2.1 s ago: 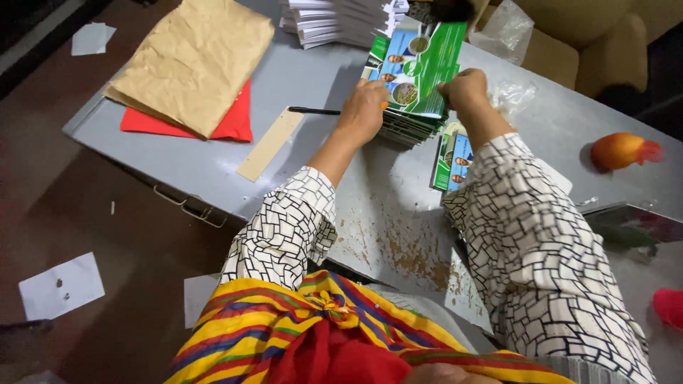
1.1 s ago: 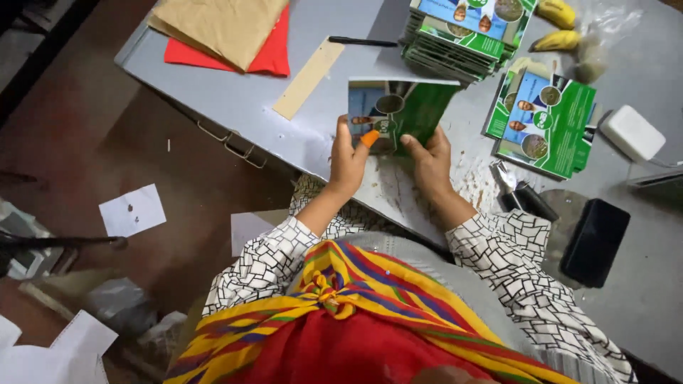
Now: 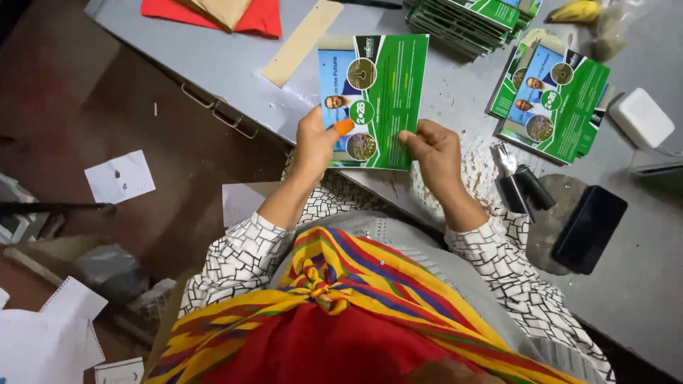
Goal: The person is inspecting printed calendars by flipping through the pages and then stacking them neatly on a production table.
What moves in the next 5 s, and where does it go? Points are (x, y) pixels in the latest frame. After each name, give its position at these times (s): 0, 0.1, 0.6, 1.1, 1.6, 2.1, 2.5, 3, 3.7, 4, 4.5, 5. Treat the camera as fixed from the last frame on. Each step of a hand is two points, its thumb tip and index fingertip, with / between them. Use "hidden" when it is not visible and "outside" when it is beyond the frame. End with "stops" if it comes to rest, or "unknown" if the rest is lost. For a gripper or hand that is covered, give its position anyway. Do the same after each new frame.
left hand: (352, 121)/(345, 107) (350, 120)/(343, 103) (350, 120)/(352, 105) (356, 115)/(363, 97) stops
right hand: (407, 136)/(406, 131) (409, 134)/(404, 132) (423, 135)/(415, 135) (413, 134)/(403, 137) (411, 132)/(407, 140) (410, 132)/(407, 141) (412, 131)/(409, 141) (414, 130)/(410, 141) stops

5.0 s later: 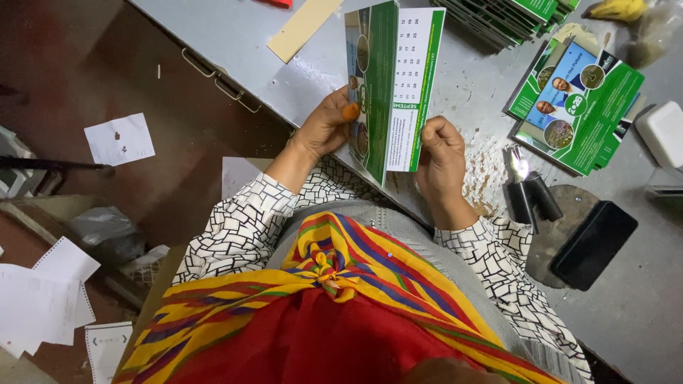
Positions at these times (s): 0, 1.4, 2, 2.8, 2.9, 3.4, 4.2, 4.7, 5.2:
green printed desk calendar: (391, 89) (413, 95) (402, 74) (412, 91) (430, 95) (505, 149) (594, 100) (605, 96) (605, 95)
left hand: (364, 104)/(374, 87) (385, 111)/(389, 104) (384, 100)/(374, 72) (384, 119)/(377, 91) (387, 115)/(384, 85) (466, 142)/(483, 110) (529, 73)/(550, 67) (532, 82)/(557, 77) (536, 85)/(554, 81)
right hand: (429, 127)/(425, 139) (442, 131)/(435, 147) (440, 130)/(459, 112) (419, 127)/(433, 113) (452, 134)/(482, 103) (561, 178)/(573, 162) (634, 146)/(641, 143) stops

